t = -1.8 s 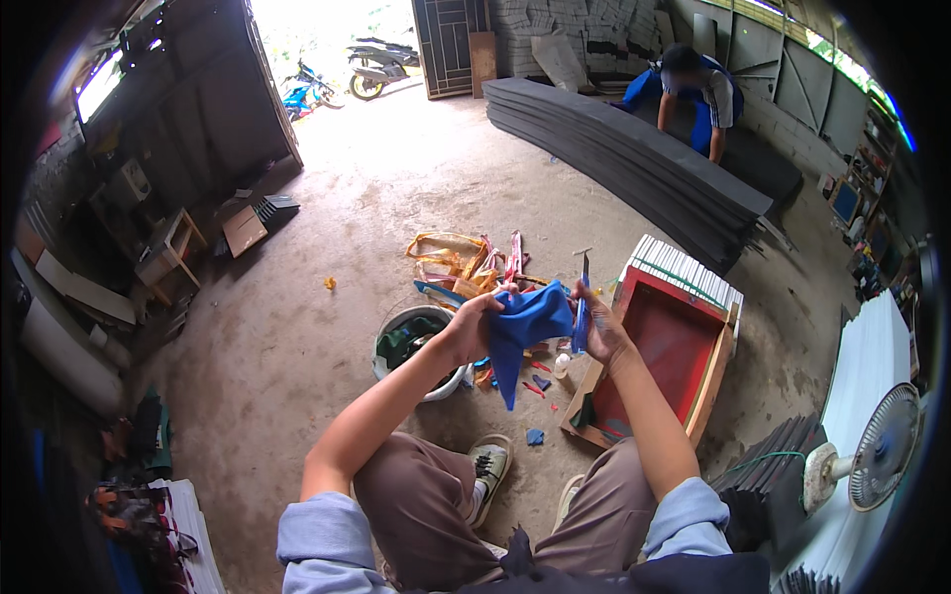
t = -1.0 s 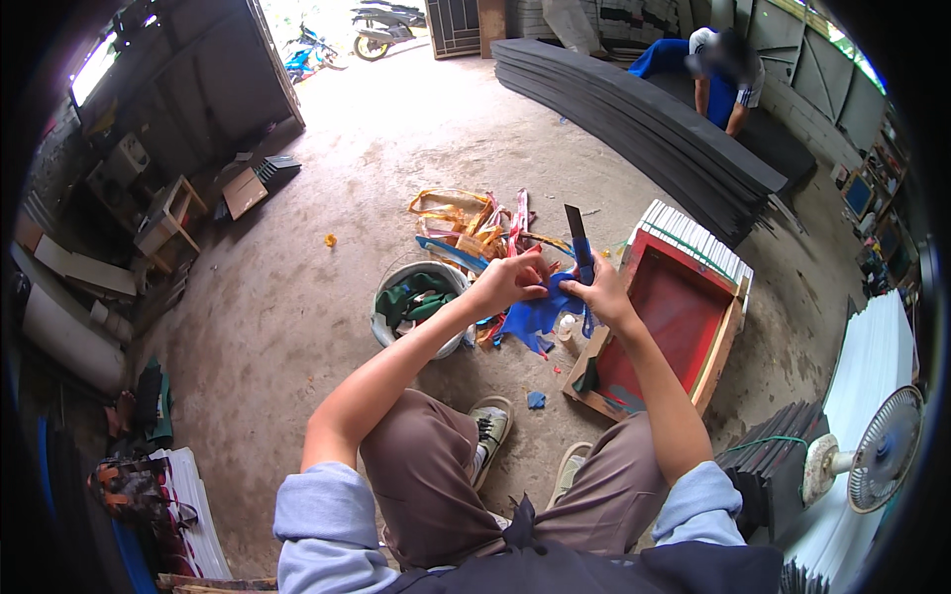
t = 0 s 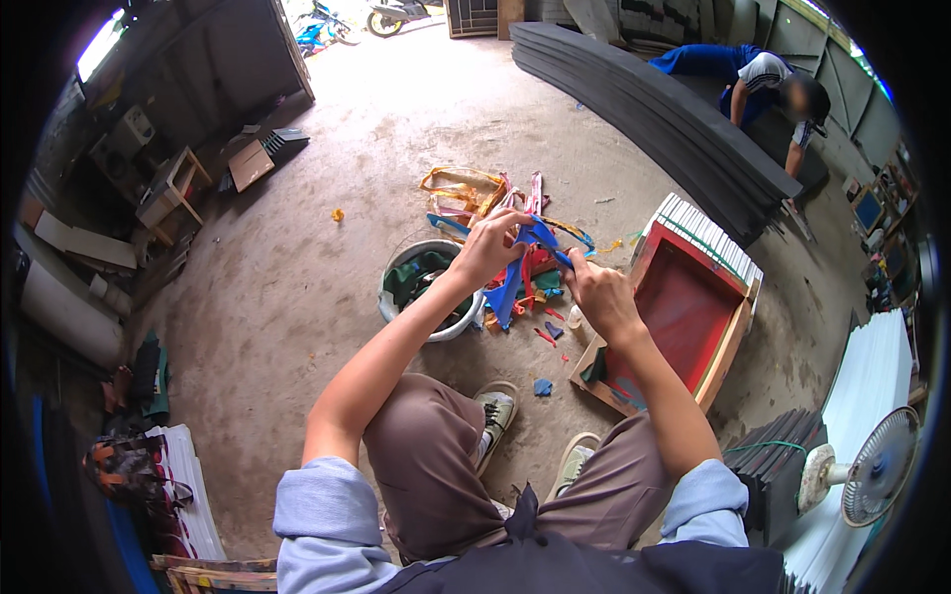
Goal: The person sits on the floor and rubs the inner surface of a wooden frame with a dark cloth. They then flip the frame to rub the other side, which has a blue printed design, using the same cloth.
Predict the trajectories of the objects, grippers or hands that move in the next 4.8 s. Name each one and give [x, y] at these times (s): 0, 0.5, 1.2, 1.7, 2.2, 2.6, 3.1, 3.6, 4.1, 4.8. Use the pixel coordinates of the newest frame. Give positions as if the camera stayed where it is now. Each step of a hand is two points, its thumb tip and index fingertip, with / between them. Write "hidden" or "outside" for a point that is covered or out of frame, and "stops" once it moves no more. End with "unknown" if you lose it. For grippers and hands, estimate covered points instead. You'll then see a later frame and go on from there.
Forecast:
large blue cloth: [514, 275] [515, 289] [508, 310] [444, 242] [431, 268] [447, 283] stops
small blue cloth piece: hidden hidden hidden hidden hidden [537, 312] [681, 365] [675, 412] [657, 393] [654, 377]
blue utility knife: [562, 258] [544, 264] [549, 285] [575, 297] [556, 334] [553, 348] stops
left hand: [525, 248]/[532, 220] [520, 262]/[534, 235] [518, 281]/[542, 264] [426, 188]/[435, 160] [490, 283]/[489, 265] [535, 319]/[536, 310] [610, 320]/[614, 311] [614, 336]/[621, 329] [617, 313]/[624, 308] [617, 312]/[623, 309]
right hand: [565, 274]/[573, 254] [554, 278]/[557, 263] [552, 307]/[553, 306] [571, 304]/[582, 302] [554, 340]/[562, 336] [546, 308]/[535, 313] [678, 357]/[683, 355] [671, 413]/[679, 412] [654, 396]/[660, 393] [654, 381]/[655, 377]

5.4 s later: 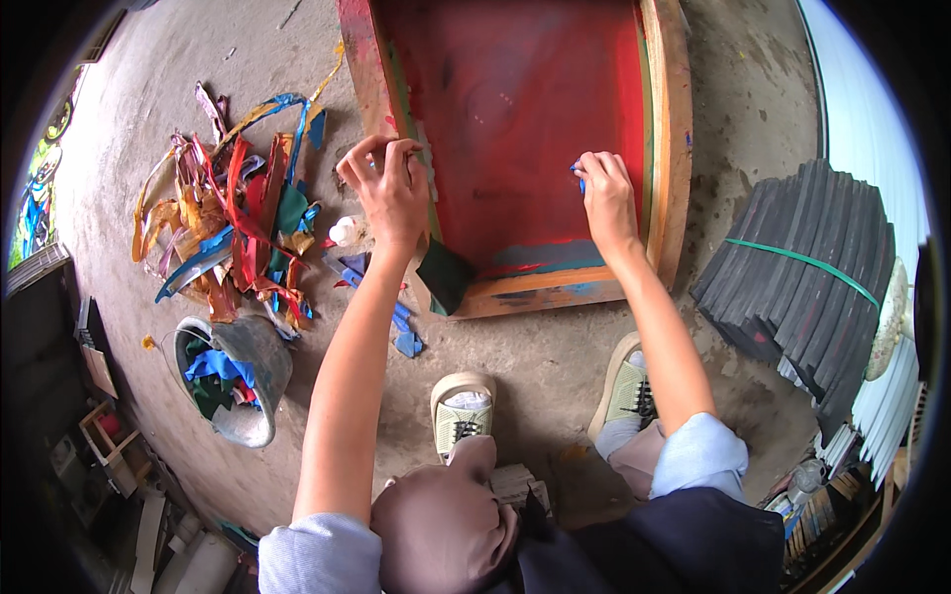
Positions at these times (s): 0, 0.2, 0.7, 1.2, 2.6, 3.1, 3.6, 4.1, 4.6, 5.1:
small blue cloth piece: [580, 178] hidden hidden hidden [673, 363] [418, 288] [449, 290] stops
dark green cloth: [444, 276] [444, 276] [444, 276] [444, 276] [444, 276] [444, 276] [466, 221] [520, 229] [547, 246] [559, 213]
small plastic bottle with white cap: [346, 232] [346, 232] [346, 232] [346, 232] [346, 232] [346, 232] [346, 232] [338, 228] [499, 248] [534, 207]
left hand: [409, 161]/[412, 150] [408, 163]/[411, 151] [411, 164]/[412, 150] [410, 164]/[412, 152] [595, 313]/[609, 256] [413, 295]/[409, 277] [417, 281]/[389, 252] [362, 228]/[339, 219] [508, 271]/[485, 224] [526, 229]/[509, 197]
right hand: [581, 180]/[575, 174] [547, 226]/[536, 223] [536, 237]/[525, 231] [528, 240]/[519, 239] [711, 389]/[718, 360] [492, 266]/[498, 247] [484, 208]/[493, 203] [518, 214]/[517, 202] [556, 220]/[541, 198] [562, 196]/[550, 177]

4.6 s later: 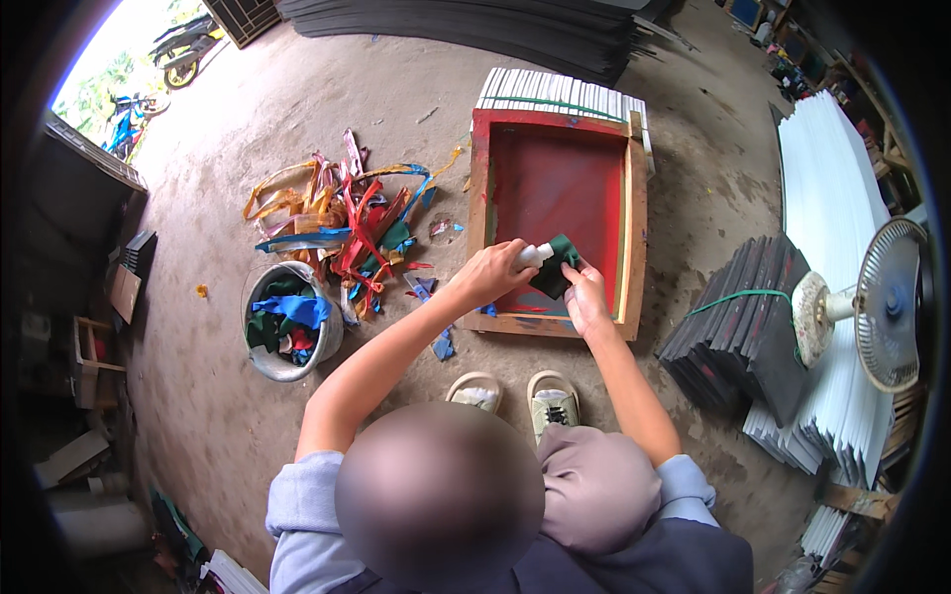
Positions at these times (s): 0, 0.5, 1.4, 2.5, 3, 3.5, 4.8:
dark green cloth: [556, 267] [566, 266] [583, 276] [566, 266] [547, 270] [537, 277] [577, 280]
small plastic bottle with white cap: [532, 255] [552, 254] [429, 255] [445, 246] stops
left hand: [534, 272]/[527, 249] [546, 270]/[540, 251] [437, 260]/[428, 248] [492, 281]/[491, 252] [483, 280]/[498, 259] [478, 286]/[495, 266] [483, 278]/[497, 266]
right hand: [563, 261]/[557, 250] [570, 261]/[564, 251] [573, 303]/[575, 265] [555, 300]/[551, 269] [546, 306]/[540, 276] [532, 317]/[529, 280] [574, 306]/[571, 275]

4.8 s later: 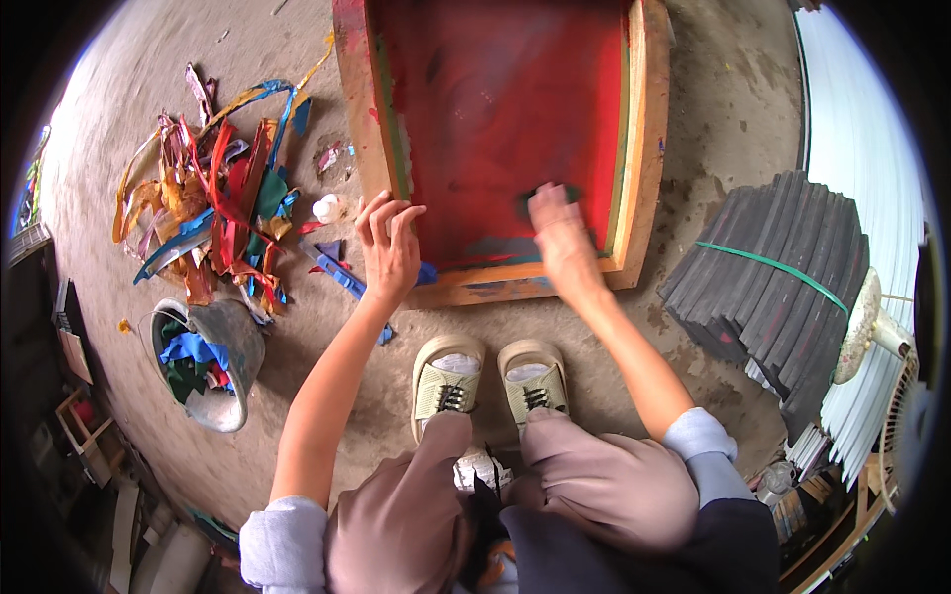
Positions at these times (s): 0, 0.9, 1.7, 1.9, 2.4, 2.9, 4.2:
small blue cloth piece: [426, 273] [426, 273] [426, 273] [426, 273] [426, 273] [426, 273] [434, 246]
dark green cloth: [547, 203] [574, 211] [588, 89] [591, 186] [576, 117] [558, 201] [454, 273]
left hand: [404, 225]/[419, 205] [401, 234]/[418, 209] [401, 233]/[420, 208] [400, 235]/[420, 212] [397, 235]/[419, 212] [415, 234]/[424, 217] [437, 252]/[420, 229]
right hand: [545, 233]/[537, 194] [560, 229]/[564, 192] [575, 112]/[581, 76] [572, 218]/[577, 179] [571, 151]/[560, 111] [547, 238]/[530, 208] [483, 245]/[474, 228]

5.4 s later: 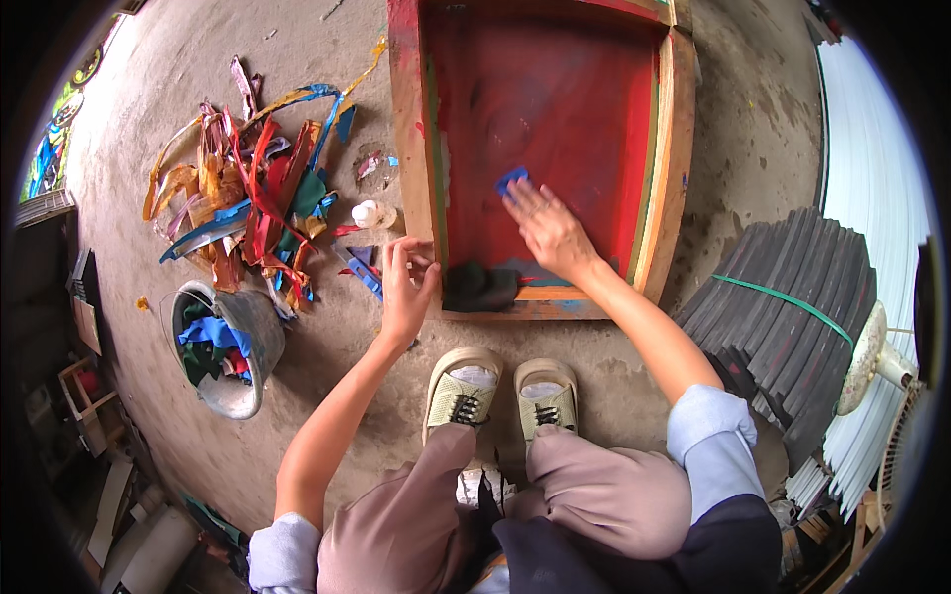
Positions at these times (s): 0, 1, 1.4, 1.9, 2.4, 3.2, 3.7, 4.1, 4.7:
small blue cloth piece: [513, 183] [606, 64] [554, 198] [591, 184] [579, 202] [555, 228] [588, 212] [565, 250] [545, 250]
dark green cloth: [480, 288] [480, 288] [480, 288] [480, 288] [480, 288] [480, 288] [495, 294] [493, 296] [448, 278]
left hand: [435, 267]/[424, 242] [441, 269]/[433, 244] [436, 267]/[430, 248] [435, 266]/[431, 248] [433, 267]/[432, 247] [464, 293]/[467, 269] [480, 310]/[474, 291] [476, 307]/[472, 297] [431, 287]/[424, 276]
right hand: [525, 229]/[506, 195] [600, 98]/[606, 64] [550, 243]/[551, 208] [568, 227]/[585, 185] [573, 215]/[578, 202] [566, 229]/[557, 230] [602, 216]/[590, 209] [582, 244]/[570, 243] [554, 261]/[548, 261]

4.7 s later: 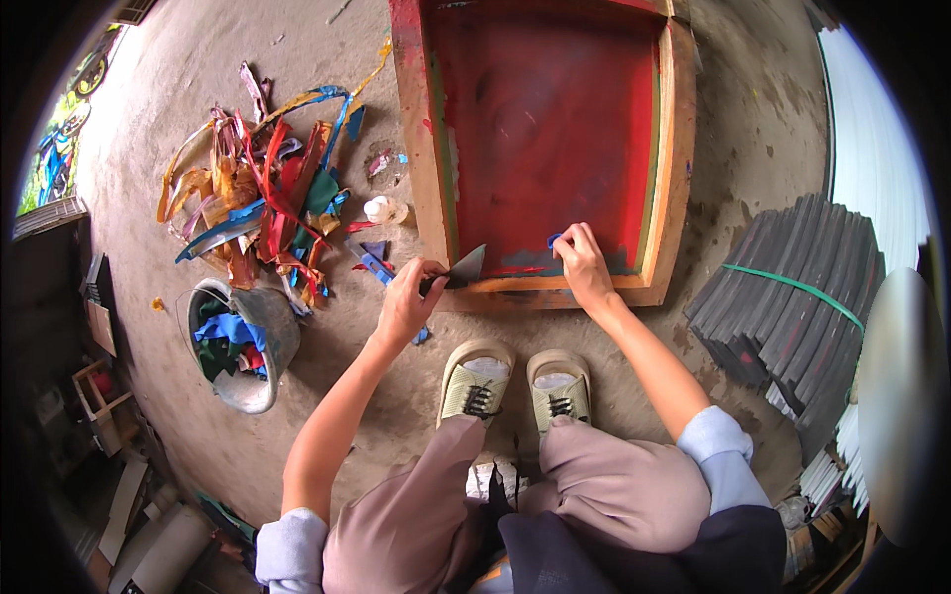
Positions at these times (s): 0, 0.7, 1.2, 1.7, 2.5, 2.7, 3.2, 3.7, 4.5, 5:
small blue cloth piece: [556, 242] [475, 163] [414, 270] stops
dark green cloth: [461, 270] [372, 288] [384, 296] [375, 293] stops
left hand: [444, 279]/[437, 269] [362, 282]/[354, 276] [394, 291]/[378, 280] [520, 269]/[528, 258] [531, 270]/[529, 264] [531, 269]/[531, 260] [531, 271]/[530, 261] [524, 268]/[523, 257] [524, 269]/[525, 263] [490, 260]/[484, 248]
right hand: [565, 254]/[560, 253] [482, 153]/[470, 148] [442, 253]/[428, 251] [594, 265]/[591, 262] [588, 272]/[587, 267] [590, 269]/[588, 267] [646, 289]/[642, 283] [541, 270]/[540, 259] stops

